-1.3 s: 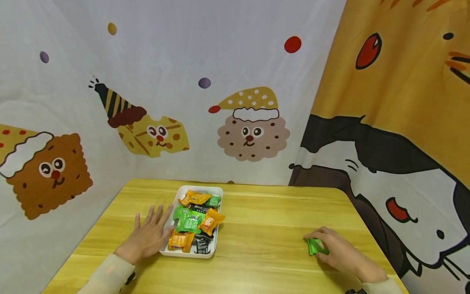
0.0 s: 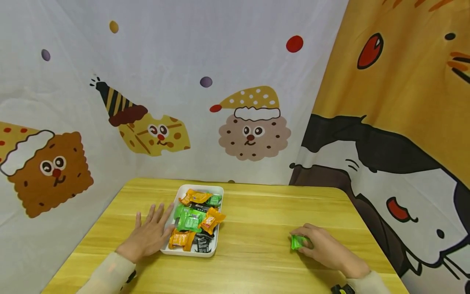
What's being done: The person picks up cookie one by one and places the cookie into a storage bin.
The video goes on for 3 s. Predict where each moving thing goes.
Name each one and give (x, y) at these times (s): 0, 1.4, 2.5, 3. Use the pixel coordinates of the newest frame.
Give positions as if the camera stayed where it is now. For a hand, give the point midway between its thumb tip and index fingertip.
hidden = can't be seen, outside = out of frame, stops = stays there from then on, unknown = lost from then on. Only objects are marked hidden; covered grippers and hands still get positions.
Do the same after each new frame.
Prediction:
green wrapped cookie: (297, 243) (231, 237) (196, 240) (194, 242)
right hand: (295, 244) (228, 238) (194, 242) (193, 243)

